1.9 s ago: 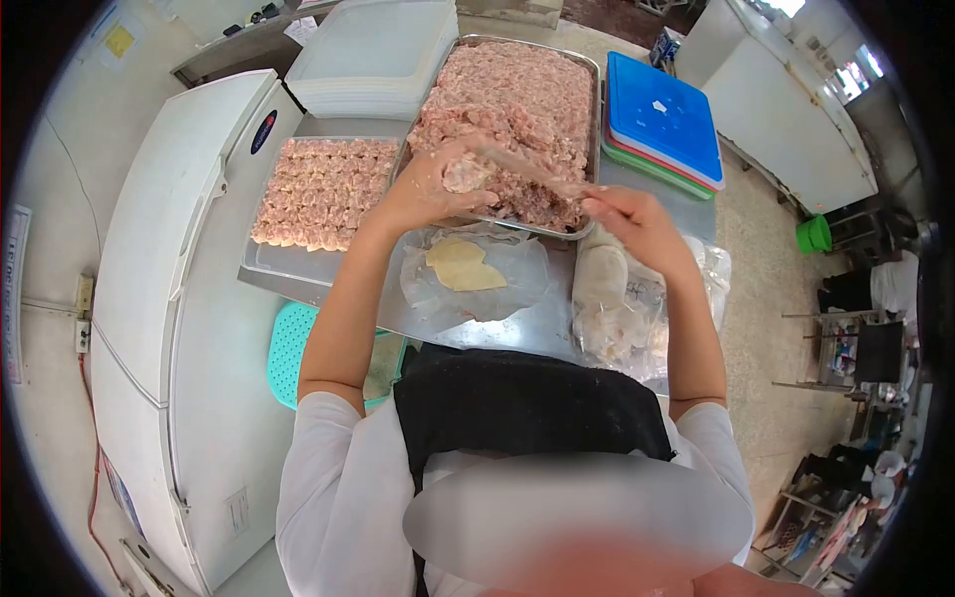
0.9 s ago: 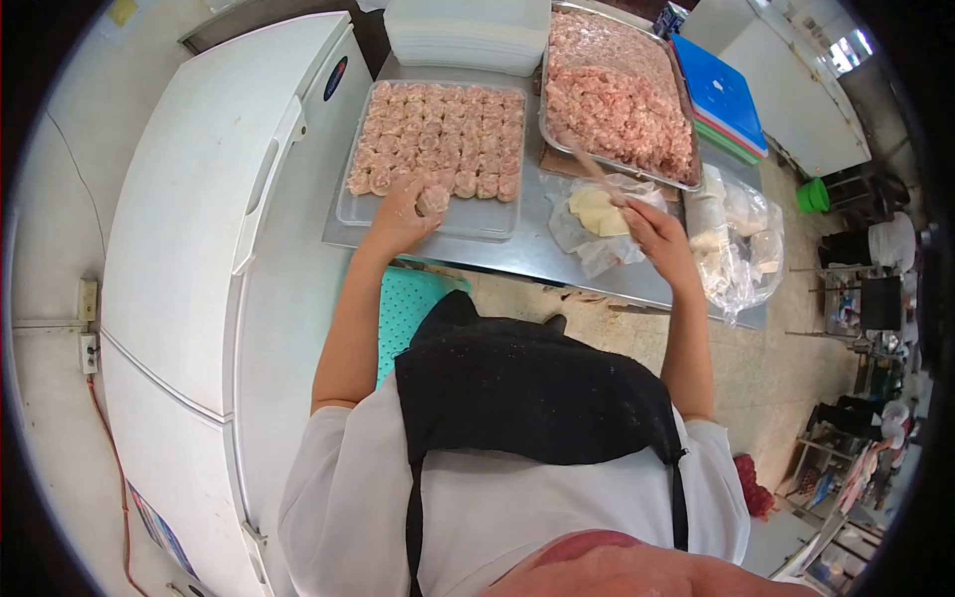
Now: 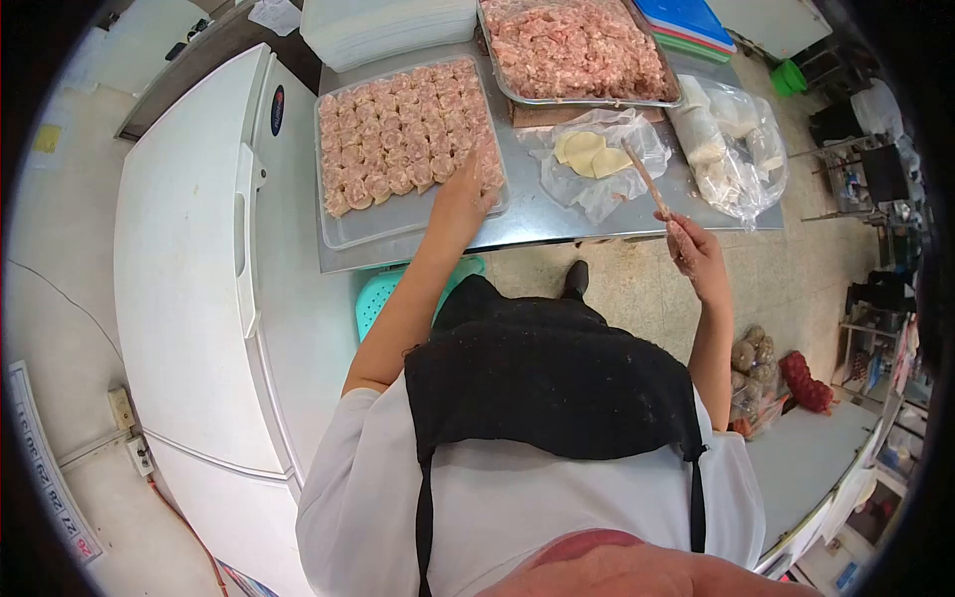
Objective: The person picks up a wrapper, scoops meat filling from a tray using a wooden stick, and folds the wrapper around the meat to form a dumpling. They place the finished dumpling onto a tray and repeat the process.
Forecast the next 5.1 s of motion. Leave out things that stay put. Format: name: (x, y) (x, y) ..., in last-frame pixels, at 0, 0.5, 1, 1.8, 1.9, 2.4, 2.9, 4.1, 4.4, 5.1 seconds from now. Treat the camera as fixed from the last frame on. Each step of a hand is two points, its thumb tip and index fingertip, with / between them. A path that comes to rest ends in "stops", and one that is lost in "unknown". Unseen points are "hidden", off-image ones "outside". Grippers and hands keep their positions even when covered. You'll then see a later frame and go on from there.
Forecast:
wooden stick: (648, 184) (594, 181) (553, 177) (587, 170) (584, 173) (629, 161) (640, 126) (678, 120) (662, 111) (463, 116)
left hand: (497, 197)/(478, 145) (483, 195)/(471, 146) (334, 221)/(322, 209) (395, 200)/(376, 168) (414, 196)/(399, 155) (497, 190)/(484, 156) (498, 201)/(470, 169) (471, 188)/(452, 136) (465, 184)/(450, 133) (503, 188)/(472, 134)
right hand: (670, 224)/(658, 215) (625, 224)/(618, 213) (587, 214)/(576, 206) (619, 216)/(608, 207) (617, 215)/(605, 206) (660, 204)/(650, 198) (677, 157)/(665, 156) (716, 138)/(701, 133) (699, 127)/(684, 122) (490, 154)/(491, 153)

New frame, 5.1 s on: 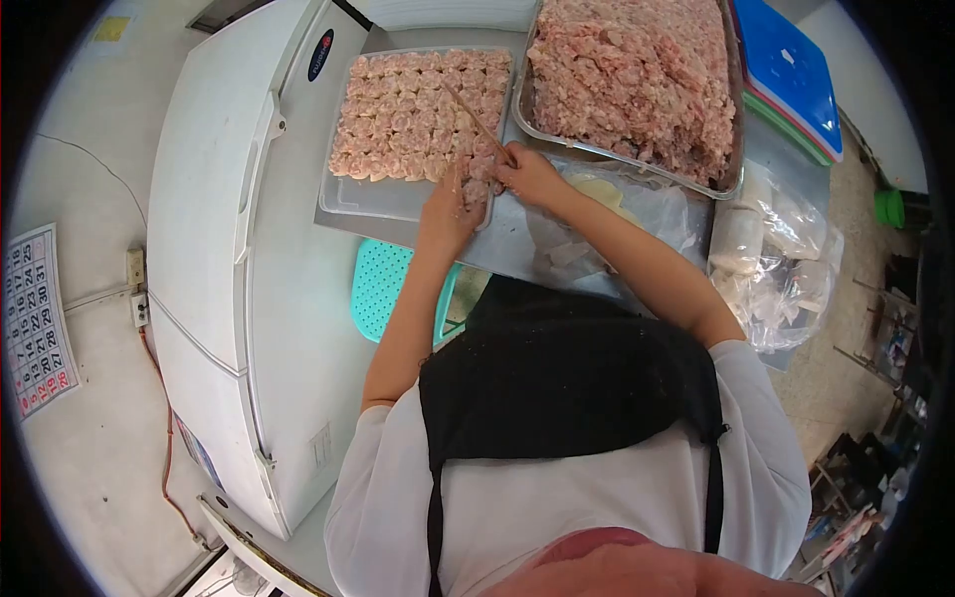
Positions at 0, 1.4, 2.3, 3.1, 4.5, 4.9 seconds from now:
wooden stick: (476, 121) (531, 117) hidden (597, 118) (741, 131) (690, 104)
meat dumpling: hidden hidden hidden (576, 181) (662, 122) (677, 86)
left hand: (482, 212)/(467, 149) (474, 207)/(459, 145) (592, 219)/(599, 203) (585, 207)/(593, 187) (672, 114)/(663, 100) (589, 48)/(666, 44)
right hand: (487, 170)/(495, 167) (576, 166)/(566, 162) (642, 130)/(646, 128) (623, 123)/(636, 130) (757, 151)/(727, 155) (716, 147)/(704, 136)

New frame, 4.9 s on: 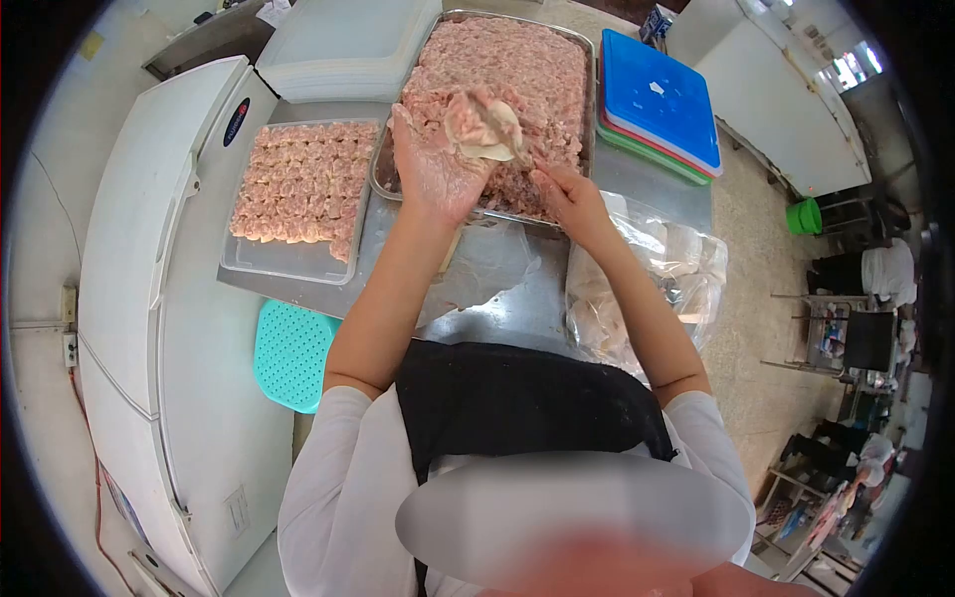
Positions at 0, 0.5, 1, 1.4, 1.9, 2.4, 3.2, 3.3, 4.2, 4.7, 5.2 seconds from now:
wooden stick: (512, 145) (511, 152) (513, 148) (519, 141) (508, 166) (553, 143) (523, 151) (534, 159) (545, 193) (465, 283) (441, 296)
meat dumpling: (482, 128) (456, 140) (466, 145) (452, 144) (476, 157) (467, 139) (484, 138) (485, 150) (313, 202) (326, 264) (336, 269)
left hand: (400, 111)/(473, 93) (392, 105)/(443, 106) (493, 160)/(492, 103) (476, 159)/(468, 143) (502, 177)/(497, 142) (491, 168)/(468, 125) (509, 159)/(505, 121) (503, 173)/(503, 134) (319, 231)/(314, 190) (323, 278)/(324, 223) (315, 271)/(323, 224)
right hand: (537, 177)/(532, 172) (541, 184)/(543, 166) (567, 182)/(556, 181) (564, 177)/(560, 162) (558, 195)/(551, 185) (594, 165)/(594, 157) (571, 179)/(562, 168) (580, 176)/(572, 164) (585, 257)/(581, 238) (475, 338)/(475, 318) (449, 350)/(454, 333)

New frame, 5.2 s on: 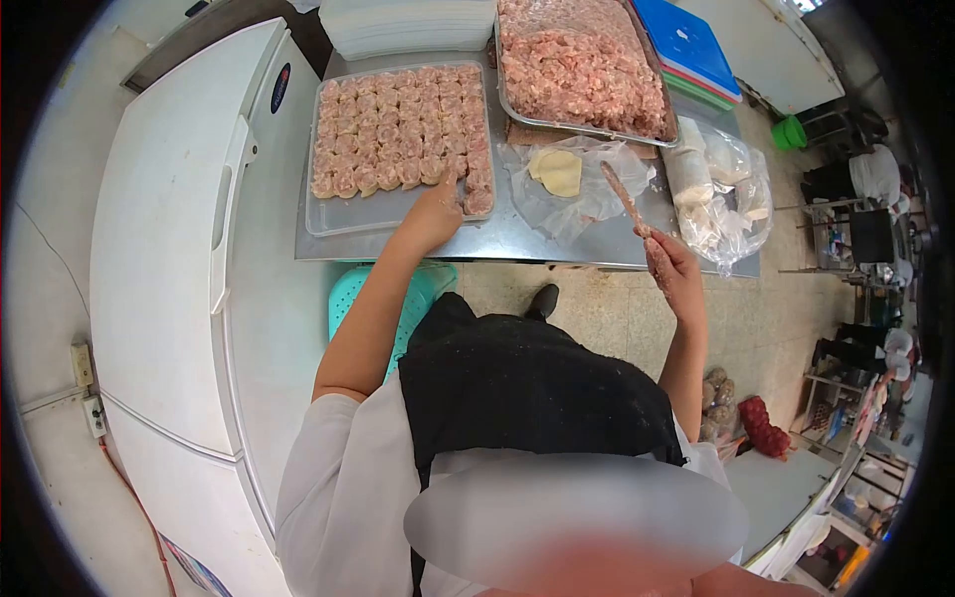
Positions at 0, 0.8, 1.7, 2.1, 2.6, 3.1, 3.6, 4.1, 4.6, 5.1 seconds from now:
wooden stick: (624, 200) (630, 104) (616, 123) (633, 128) (639, 130) (677, 136) stops
bunch of yellow dumpling wrappers: (557, 172) (557, 172) (575, 172) (559, 170) (570, 176) (546, 161) (541, 149) (615, 163) (596, 162) (515, 155)
clear plastic sheet: (575, 187) (575, 187) (575, 187) (575, 187) (575, 187) (575, 187) (579, 189) (589, 192) (597, 189) (566, 192)
left hand: (454, 209)/(451, 160) (493, 154)/(481, 146) (583, 167)/(576, 158) (554, 148)/(552, 148) (571, 171)/(564, 160) (537, 145)/(541, 144) (527, 135)/(532, 124) (574, 202)/(574, 187) (604, 175)/(594, 156) (512, 130)/(512, 129)
right hand: (646, 244)/(638, 233) (658, 113)/(662, 117) (639, 127)/(640, 135) (652, 134)/(661, 143) (657, 128)/(664, 137) (642, 128)/(631, 110) (590, 163)/(588, 156) (634, 150)/(630, 142) (612, 158)/(605, 149) (605, 179)/(597, 161)

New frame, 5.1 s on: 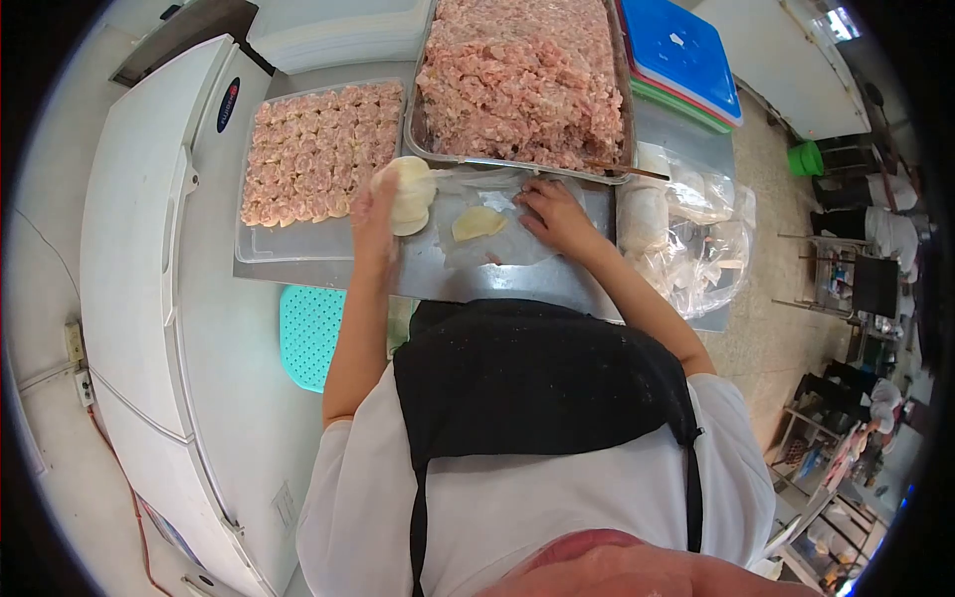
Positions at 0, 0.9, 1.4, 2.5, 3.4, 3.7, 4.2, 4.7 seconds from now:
bunch of yellow dumpling wrappers: (410, 196) (532, 212) (546, 225) (511, 235) (504, 227) (511, 223) (486, 218) (488, 216)
clear plastic sheet: (489, 224) (484, 225) (496, 232) (495, 241) (497, 254) (499, 247) (502, 227) (503, 231)
left hand: (397, 175)/(405, 169) (452, 227)/(451, 212) (455, 236)/(446, 221) (514, 243)/(508, 215) (459, 212)/(472, 208) (490, 221)/(482, 202) (471, 209)/(484, 205) (472, 234)/(482, 191)
right hand: (527, 217)/(520, 196) (543, 193)/(540, 197) (544, 224)/(532, 198) (526, 222)/(511, 198) (519, 224)/(523, 228) (530, 215)/(525, 221) (514, 247)/(508, 235) (530, 227)/(535, 213)

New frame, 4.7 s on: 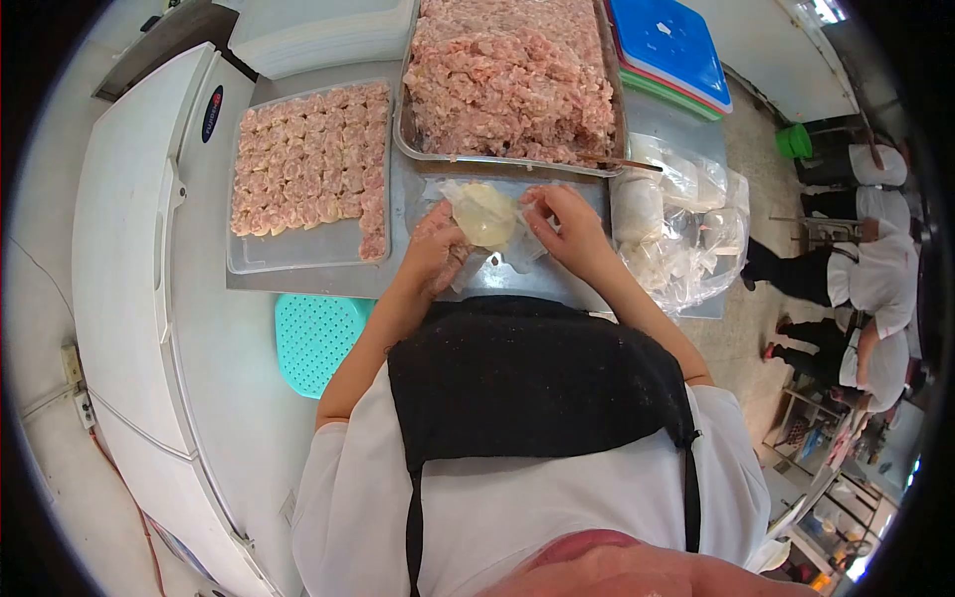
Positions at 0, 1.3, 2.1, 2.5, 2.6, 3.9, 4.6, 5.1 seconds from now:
bunch of yellow dumpling wrappers: (483, 215) (526, 230) (668, 245) (678, 232) (677, 240) hidden hidden hidden
clear plastic sheet: (498, 228) (490, 239) (667, 250) (681, 238) (678, 247) hidden hidden hidden
wrapped stack of dumpling wrappers: (637, 207) (637, 207) (637, 207) (637, 207) (637, 207) (642, 220) (758, 260) (486, 231)
clear plastic bag of wrapper packs: (680, 222) (680, 222) (674, 223) (688, 226) (688, 225) (703, 227) (679, 232) (679, 232)
left hand: (468, 233)/(475, 189) (453, 246)/(442, 206) (498, 216)/(503, 187) (619, 234)/(638, 209) (622, 241)/(641, 217) (618, 252)/(637, 208) (430, 181)/(427, 163) (481, 266)/(465, 200)
right hand: (527, 224)/(531, 210) (547, 238)/(544, 202) (689, 241)/(703, 232) (691, 257)/(697, 241) (691, 283)/(694, 263) (646, 251)/(662, 192) (734, 265)/(793, 267) (511, 256)/(519, 212)

